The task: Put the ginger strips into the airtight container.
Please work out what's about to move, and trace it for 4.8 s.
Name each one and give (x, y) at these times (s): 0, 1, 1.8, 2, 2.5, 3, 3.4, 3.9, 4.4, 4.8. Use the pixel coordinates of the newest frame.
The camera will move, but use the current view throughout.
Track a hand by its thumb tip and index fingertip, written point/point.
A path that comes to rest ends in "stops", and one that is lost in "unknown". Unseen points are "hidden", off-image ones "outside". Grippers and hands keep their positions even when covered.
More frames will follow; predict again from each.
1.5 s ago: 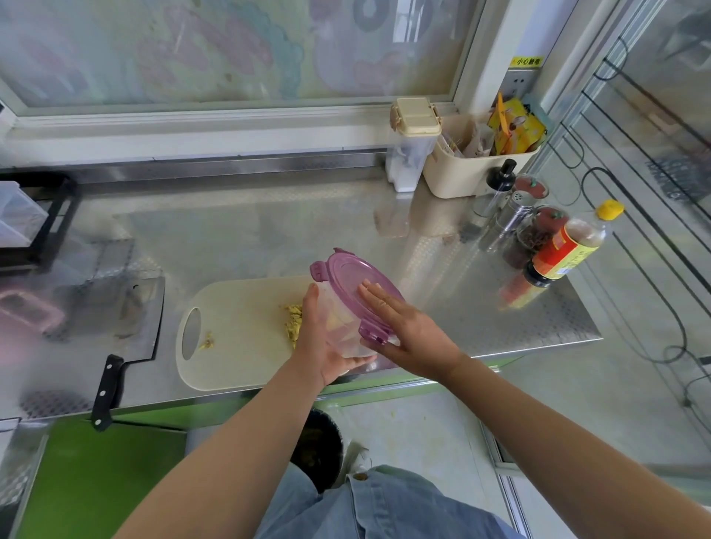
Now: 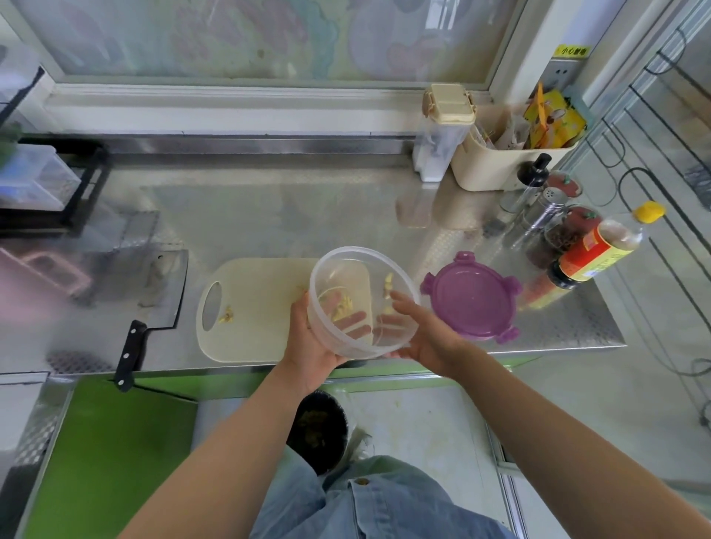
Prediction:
clear round plastic container: (363, 302) (340, 364) (294, 466) (286, 464) (308, 428) (308, 430) (301, 431) (307, 430) stops
cream plastic cutting board: (280, 309) (273, 320) (265, 332) stops
pile of ginger strips: (339, 304) (339, 304) (339, 304) (339, 304) (320, 330) (316, 332) (311, 339) (314, 341) (299, 389) (300, 413)
left hand: (313, 293)/(346, 297) (255, 367)/(271, 377) (260, 448)/(274, 441) (246, 465)/(263, 431) (269, 435)/(281, 405) (272, 430)/(283, 402) (272, 429)/(283, 403) (268, 421)/(280, 396) stops
right hand: (394, 299)/(384, 298) (379, 369)/(363, 352) (328, 432)/(325, 420) (326, 413)/(335, 427) (331, 331)/(329, 305) (333, 348)/(324, 326) (321, 401)/(304, 393) (314, 332)/(306, 306) (305, 385)/(293, 374) (329, 348)/(319, 325)

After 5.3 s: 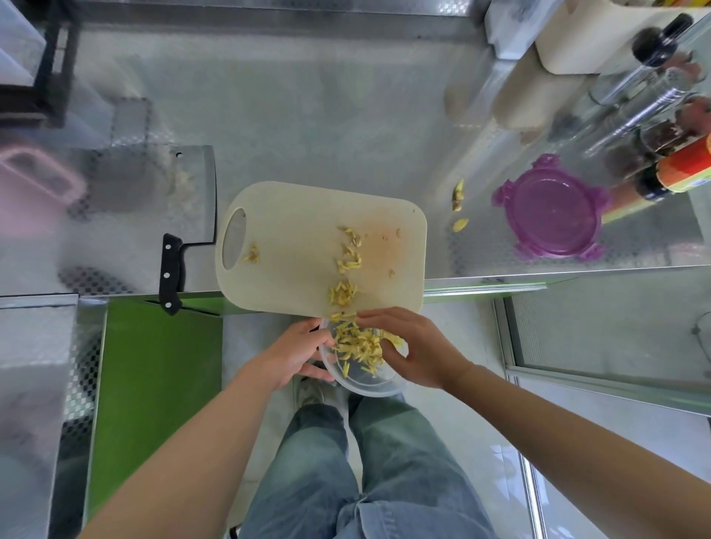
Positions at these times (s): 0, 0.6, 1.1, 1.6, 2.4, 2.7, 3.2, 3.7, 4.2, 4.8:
clear round plastic container: (367, 355) (358, 354) (355, 356) (355, 355) (349, 357) (353, 357) (354, 358) (354, 359) (362, 358) (351, 361)
pile of ginger strips: (360, 341) (347, 340) (343, 345) (344, 347) (339, 350) (343, 346) (346, 349) (346, 350) (354, 349) (342, 350)
left hand: (331, 342)/(339, 330) (317, 346)/(324, 324) (315, 344)/(322, 325) (314, 344)/(319, 326) (314, 344)/(317, 326) (313, 344)/(319, 325) (316, 343)/(320, 326) (318, 343)/(322, 330) stops
right hand: (385, 337)/(360, 320) (351, 280)/(341, 263) (341, 304)/(324, 286) (355, 261)/(346, 227) (340, 345)/(320, 316) (354, 298)/(344, 267) (369, 319)/(368, 275) (371, 331)/(365, 290) (378, 275)/(386, 234) (373, 368)/(350, 342)

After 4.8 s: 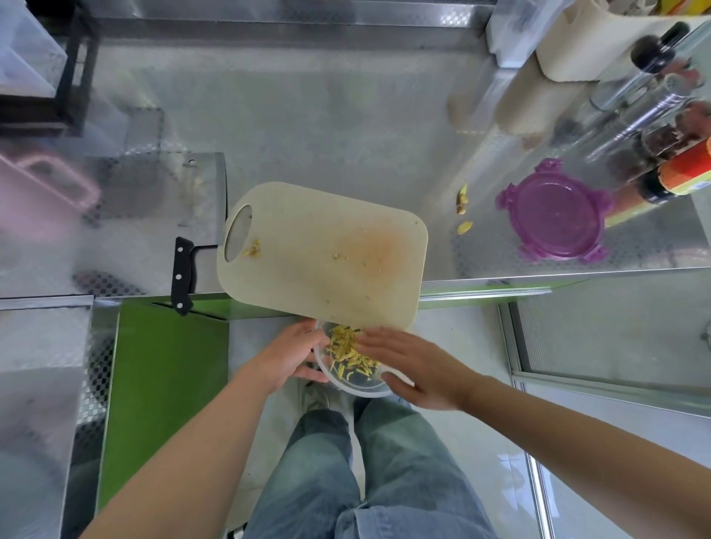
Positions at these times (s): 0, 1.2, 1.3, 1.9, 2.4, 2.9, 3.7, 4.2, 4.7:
clear round plastic container: (358, 361) (371, 343) (370, 343) (401, 324) (469, 247) (473, 233) (551, 258) stops
purple snap-on lid: (553, 214) (553, 214) (553, 214) (553, 214) (562, 214) (571, 167) (552, 244) stops
cream plastic cutting board: (323, 256) (322, 220) stops
pile of ginger strips: (349, 351) (362, 342) (362, 342) (393, 324) (457, 254) (461, 238) (550, 250) stops
left hand: (328, 340)/(330, 335) (329, 338)/(341, 319) (329, 341)/(342, 319) (351, 307)/(366, 298) (427, 252)/(425, 243) (435, 237)/(430, 230) (528, 236)/(524, 234) (541, 237)/(518, 238) (525, 238)/(515, 240)
right hand: (380, 368)/(357, 342) (386, 263)/(373, 242) (384, 266)/(373, 242) (476, 281)/(463, 279) (522, 254)/(524, 241) (583, 199)/(587, 186) (613, 246)/(608, 246) (605, 250)/(615, 228) (596, 250)/(600, 236)

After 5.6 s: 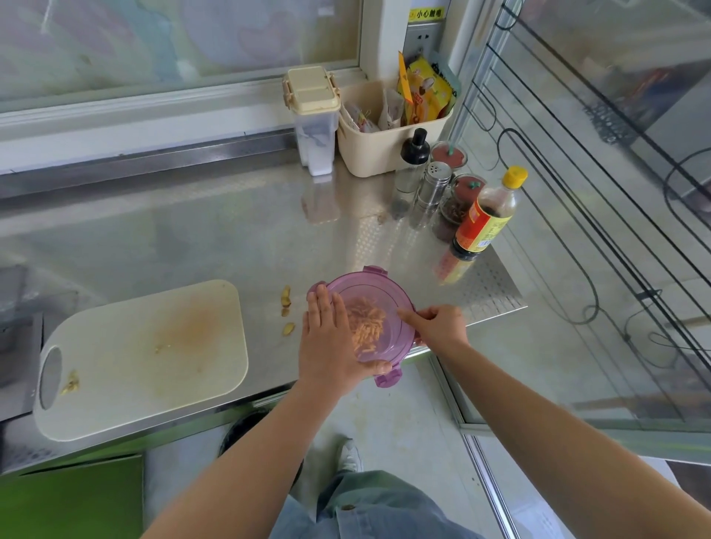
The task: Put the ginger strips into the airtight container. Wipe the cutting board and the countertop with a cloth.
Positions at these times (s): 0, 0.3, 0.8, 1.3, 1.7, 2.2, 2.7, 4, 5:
clear round plastic container: (362, 330) (358, 331) (360, 330) (363, 332) (362, 322) (366, 328) (367, 328) (399, 290) (396, 280)
purple snap-on lid: (364, 321) (361, 322) (361, 322) (366, 322) (364, 314) (368, 319) (369, 318) (406, 272) (386, 274)
pile of ginger strips: (364, 327) (359, 325) (360, 329) (360, 330) (363, 319) (367, 325) (357, 325) (399, 280) (397, 279)
left hand: (392, 359)/(331, 287) (382, 333)/(326, 287) (350, 321)/(317, 289) (350, 319)/(316, 287) (341, 313)/(295, 295) (340, 310)/(320, 314) (340, 310)/(320, 317) (350, 316)/(353, 324) (71, 436)/(78, 408)
right hand: (395, 312)/(414, 330) (360, 324)/(391, 274) (357, 323)/(390, 267) (357, 298)/(365, 269) (370, 291)/(390, 270) (379, 300)/(403, 282) (342, 377)/(348, 301) (421, 286)/(424, 306) (193, 406)/(196, 359)

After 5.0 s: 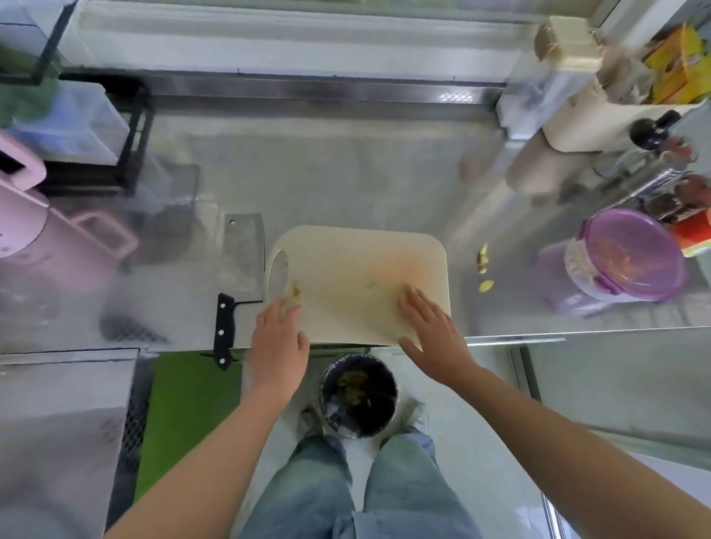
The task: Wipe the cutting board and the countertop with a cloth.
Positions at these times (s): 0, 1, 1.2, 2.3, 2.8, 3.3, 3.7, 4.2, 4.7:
cream plastic cutting board: (358, 284) (361, 318) (359, 335) (294, 502) (299, 496) (263, 510) (255, 504) (244, 518) (243, 521)
left hand: (296, 331)/(298, 309) (299, 352)/(293, 344) (291, 363)/(284, 352) (210, 508)/(225, 489) (217, 509)/(231, 489) (196, 529)/(208, 511) (191, 533)/(205, 512) outside/(198, 525) (175, 536)/(197, 528)
right hand: (398, 335)/(403, 293) (383, 319)/(383, 281) (389, 348)/(385, 308) (332, 484)/(330, 432) (321, 522)/(326, 451) (315, 483)/(328, 433) (313, 479)/(328, 435) (309, 504)/(320, 454) (319, 483)/(330, 431)

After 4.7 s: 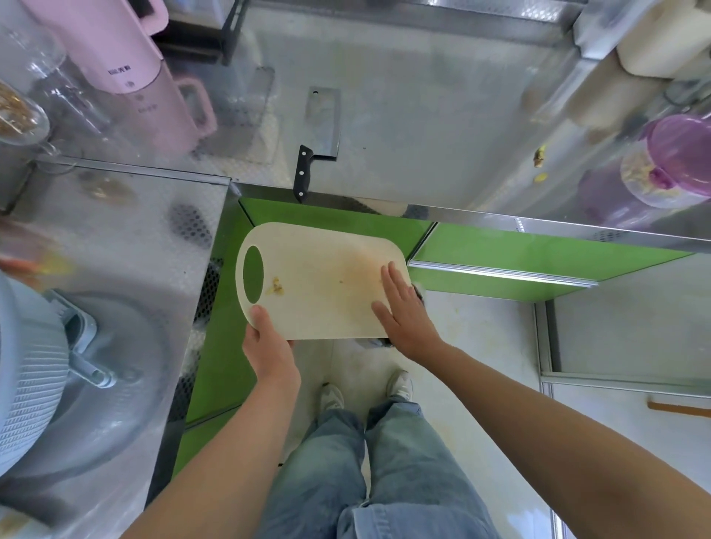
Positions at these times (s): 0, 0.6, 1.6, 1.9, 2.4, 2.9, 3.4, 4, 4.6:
cream plastic cutting board: (324, 281) (322, 279) (314, 282) (326, 288) (317, 276) (315, 274) (302, 278) (289, 275) (295, 274)
left hand: (259, 305)/(276, 303) (255, 300)/(272, 294) (251, 299)/(269, 293) (267, 305)/(281, 292) (261, 292)/(277, 286) (249, 292)/(265, 288) (235, 299)/(249, 294) (226, 298)/(238, 299) (233, 296)/(245, 294)
right hand: (374, 300)/(386, 266) (344, 304)/(356, 274) (352, 305)/(369, 283) (266, 302)/(266, 264) (336, 303)/(348, 276) (349, 309)/(357, 282) (372, 305)/(393, 291) (362, 312)/(378, 290) (350, 316)/(358, 293)

